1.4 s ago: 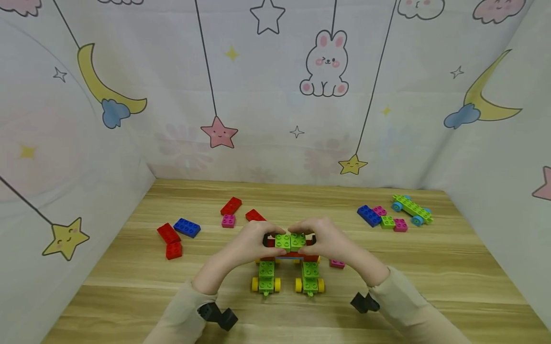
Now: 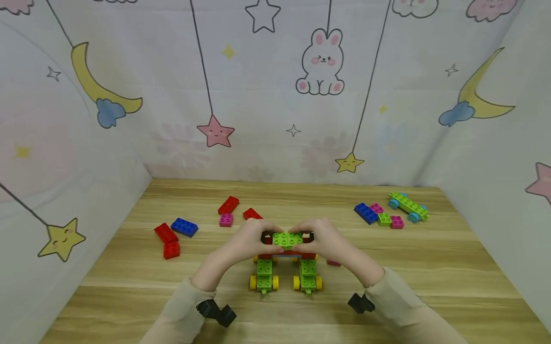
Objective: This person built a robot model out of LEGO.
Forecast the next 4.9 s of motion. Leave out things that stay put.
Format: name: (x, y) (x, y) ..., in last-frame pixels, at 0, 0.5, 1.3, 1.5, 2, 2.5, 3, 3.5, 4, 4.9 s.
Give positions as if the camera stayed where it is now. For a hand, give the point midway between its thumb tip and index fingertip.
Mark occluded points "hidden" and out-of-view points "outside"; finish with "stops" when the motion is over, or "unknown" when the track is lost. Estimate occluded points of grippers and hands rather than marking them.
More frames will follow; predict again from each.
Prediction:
right hand: (285, 239) (286, 239) (285, 240) (285, 240) (285, 239) (285, 239) (297, 224) (330, 204) (345, 198) (352, 202)

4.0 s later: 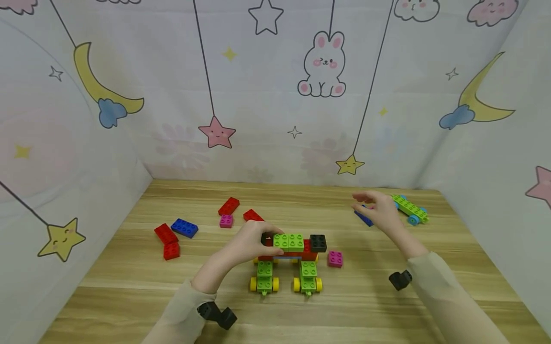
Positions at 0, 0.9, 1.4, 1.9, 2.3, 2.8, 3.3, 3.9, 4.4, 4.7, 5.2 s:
right hand: (346, 199) (353, 204) (354, 208) (353, 210) (353, 210) (353, 211) (352, 212) (356, 212) (354, 213) stops

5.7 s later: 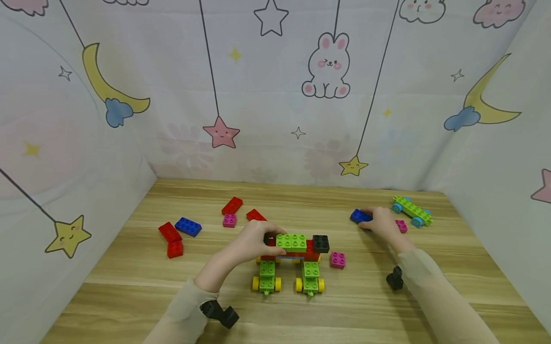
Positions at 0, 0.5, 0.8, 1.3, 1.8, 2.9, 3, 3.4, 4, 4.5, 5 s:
blue rectangular brick: (362, 218) (349, 207) (338, 204) (316, 212) (302, 224) (292, 236) stops
left hand: (282, 242) (282, 242) (282, 242) (282, 241) (280, 229) (279, 234) stops
right hand: (353, 215) (340, 206) (328, 204) (308, 212) (294, 223) (285, 235) (287, 236) stops

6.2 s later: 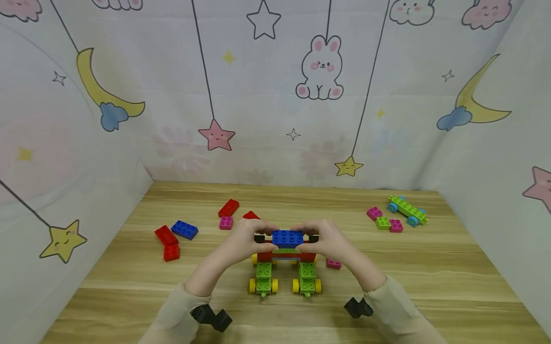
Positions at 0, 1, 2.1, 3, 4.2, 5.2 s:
left hand: (274, 238) (275, 237) (209, 211) (192, 226) stops

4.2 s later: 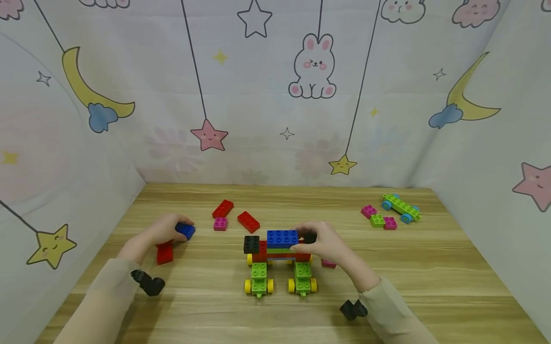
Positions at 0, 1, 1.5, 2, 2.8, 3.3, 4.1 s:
blue rectangular brick: (182, 229) (183, 229) (188, 222) (203, 211) (260, 214) (273, 228) (284, 233)
left hand: (188, 231) (185, 230) (190, 222) (206, 211) (260, 214) (274, 227) (281, 228)

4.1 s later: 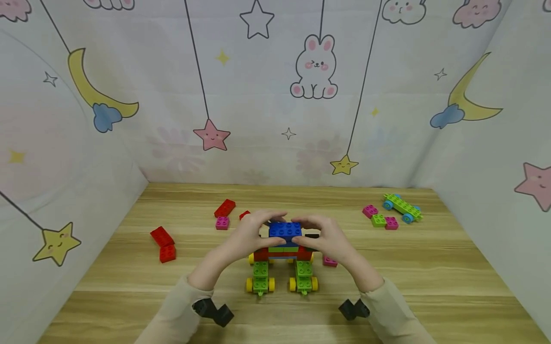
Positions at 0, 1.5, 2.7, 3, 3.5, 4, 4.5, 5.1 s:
left hand: (282, 227) (274, 230) (273, 231) (274, 231) (275, 231) (276, 232) (262, 222) (228, 200)

